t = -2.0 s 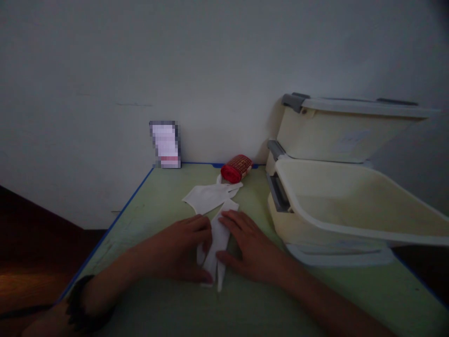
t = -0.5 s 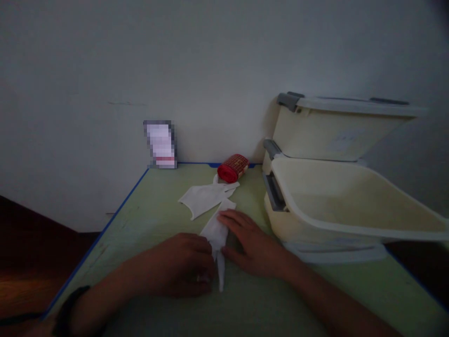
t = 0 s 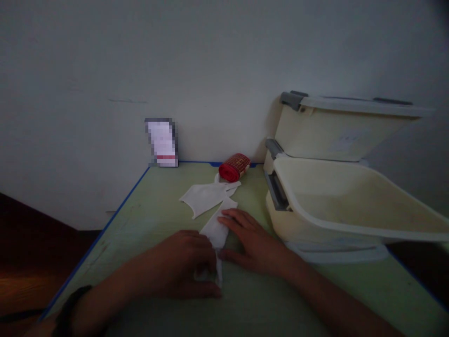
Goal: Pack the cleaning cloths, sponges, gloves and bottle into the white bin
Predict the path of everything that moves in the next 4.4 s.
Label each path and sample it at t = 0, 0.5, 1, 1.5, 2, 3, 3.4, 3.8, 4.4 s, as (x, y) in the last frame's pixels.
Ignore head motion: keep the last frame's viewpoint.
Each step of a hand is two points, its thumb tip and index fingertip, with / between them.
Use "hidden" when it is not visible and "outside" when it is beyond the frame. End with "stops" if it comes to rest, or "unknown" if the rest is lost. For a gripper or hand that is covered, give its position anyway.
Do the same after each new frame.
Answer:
white cotton glove: (215, 238) (216, 235) (216, 235) (212, 238) (212, 239) (226, 246) (226, 253) (218, 252) (224, 241)
left hand: (217, 297)/(212, 283) (213, 285)/(216, 278) (215, 280)/(213, 285) (173, 172)/(170, 168) (178, 172)/(172, 169) (221, 244)/(211, 230) (222, 222)/(224, 226) (223, 221)/(217, 224) (226, 225)/(216, 221)
right hand: (222, 259)/(219, 221) (225, 247)/(218, 221) (227, 241)/(217, 221) (224, 244)/(216, 221) (223, 245)/(216, 221) (230, 216)/(229, 198) (234, 217)/(235, 201) (227, 218)/(229, 220) (229, 217)/(228, 215)

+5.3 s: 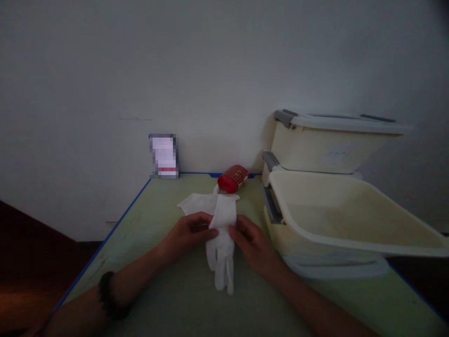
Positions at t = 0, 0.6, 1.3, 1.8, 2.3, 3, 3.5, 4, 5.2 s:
white cotton glove: (222, 240) (215, 242) (214, 249) (217, 242) (219, 240) (216, 248) (212, 250) stops
left hand: (218, 234)/(214, 228) (213, 223)/(210, 223) (213, 233)/(213, 228) (214, 224)/(216, 223) (213, 220)/(215, 223) (215, 220)/(214, 225) (215, 220)/(212, 224) (217, 224)/(213, 225) (218, 231)/(217, 231)
right hand: (229, 231)/(222, 228) (224, 237)/(221, 230) (225, 235)/(222, 230) (227, 233)/(224, 227) (228, 231)/(225, 225) (225, 233)/(226, 230) (221, 246)/(221, 236) (223, 239)/(224, 238) (223, 235)/(224, 234)

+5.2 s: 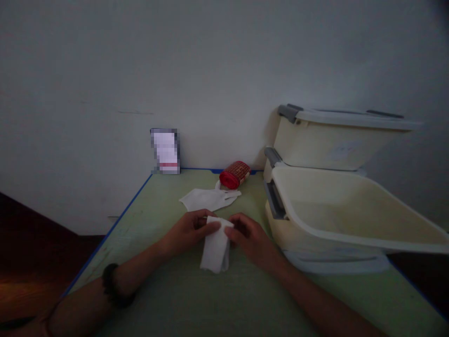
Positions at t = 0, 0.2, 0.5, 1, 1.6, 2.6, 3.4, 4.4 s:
white cotton glove: (217, 245) (222, 245) (222, 238) (225, 235) (222, 234) (223, 241) (223, 227) (226, 223)
left hand: (221, 225)/(219, 225) (221, 235)/(219, 223) (220, 230)/(217, 217) (212, 230)/(219, 213) (221, 227)/(222, 220) (223, 235)/(220, 228) (221, 235)/(222, 211) (218, 226)/(222, 217)
right hand: (226, 229)/(226, 229) (227, 225)/(228, 223) (227, 228)/(227, 221) (230, 227)/(231, 216) (231, 223)/(230, 218) (228, 226)/(229, 225) (230, 227)/(232, 216) (239, 214)/(234, 213)

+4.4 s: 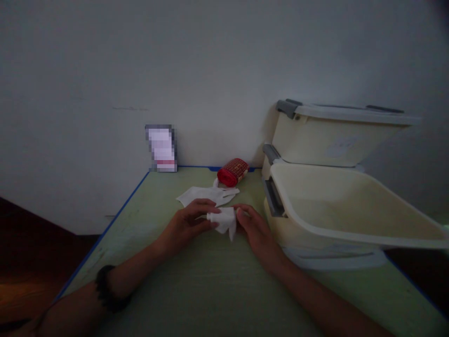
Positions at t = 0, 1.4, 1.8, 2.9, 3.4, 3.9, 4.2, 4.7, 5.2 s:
white cotton glove: (224, 221) (349, 169) (351, 186) (282, 227) (274, 224) (305, 221) (305, 221) (267, 218) (281, 225)
open white plastic bin: (340, 213) (340, 213) (343, 217) (355, 236) (356, 234) (372, 213) (361, 223) (348, 226) (367, 230)
left hand: (215, 225)/(219, 215) (286, 163)/(271, 152) unknown
right hand: (237, 212)/(232, 211) (388, 162)/(391, 153) (375, 175)/(373, 170) (293, 234)/(292, 216) (288, 244)/(291, 238) (338, 234)/(338, 232) (324, 252)/(312, 239) (283, 237)/(283, 233) (298, 227)/(299, 226)

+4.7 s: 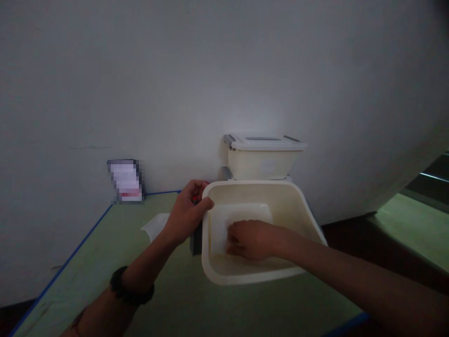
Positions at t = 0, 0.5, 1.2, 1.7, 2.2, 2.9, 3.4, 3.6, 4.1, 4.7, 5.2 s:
white cotton glove: (220, 234) (231, 238) hidden hidden hidden hidden hidden hidden hidden hidden hidden
white cotton glove: (157, 227) (157, 227) (157, 227) (177, 224) (176, 230) (156, 244) (170, 246) (168, 249) (162, 269) (160, 272) (163, 270)
open white plastic bin: (261, 229) (275, 230) (287, 225) stops
left hand: (212, 202)/(210, 194) (222, 202)/(220, 195) (227, 204)/(226, 204) (168, 240)/(173, 233) (160, 256)/(175, 233) (155, 232)/(153, 236) (163, 231)/(165, 229) (158, 231)/(160, 230) (158, 247)/(160, 238) (163, 240)/(162, 242) (148, 221)/(156, 238)
right hand: (230, 248)/(235, 245) (241, 237)/(246, 236) (250, 203)/(253, 209) (181, 241)/(179, 237) (185, 243)/(180, 236) (169, 265)/(167, 247) (180, 240)/(177, 241) (173, 251)/(171, 254) (178, 244)/(178, 246) (177, 249)/(178, 250) (178, 245)/(179, 248)

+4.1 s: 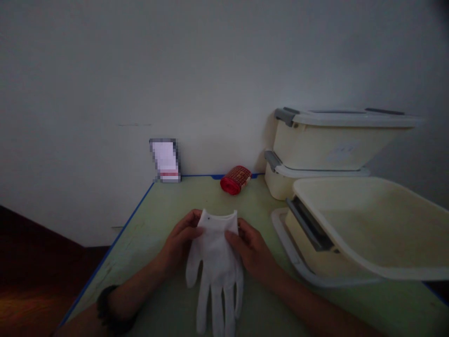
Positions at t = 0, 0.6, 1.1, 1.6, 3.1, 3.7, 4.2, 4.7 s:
white cotton glove: (217, 262) (216, 265) (218, 263) (218, 267) (208, 257) (208, 269) (207, 265) (205, 258)
red bottle: (236, 180) (236, 180) (236, 180) (236, 180) (236, 180) (240, 176) (217, 169) (207, 175)
left hand: (205, 233)/(206, 224) (209, 226)/(208, 227) (191, 203)/(200, 221) (209, 219)/(208, 228) (209, 228)/(208, 228) (249, 189)/(236, 166) (216, 170)/(214, 169) (196, 172)/(201, 170)
right hand: (226, 233)/(224, 234) (224, 237)/(224, 239) (225, 233)/(224, 236) (222, 238)/(220, 238) (220, 259)/(222, 267) stops

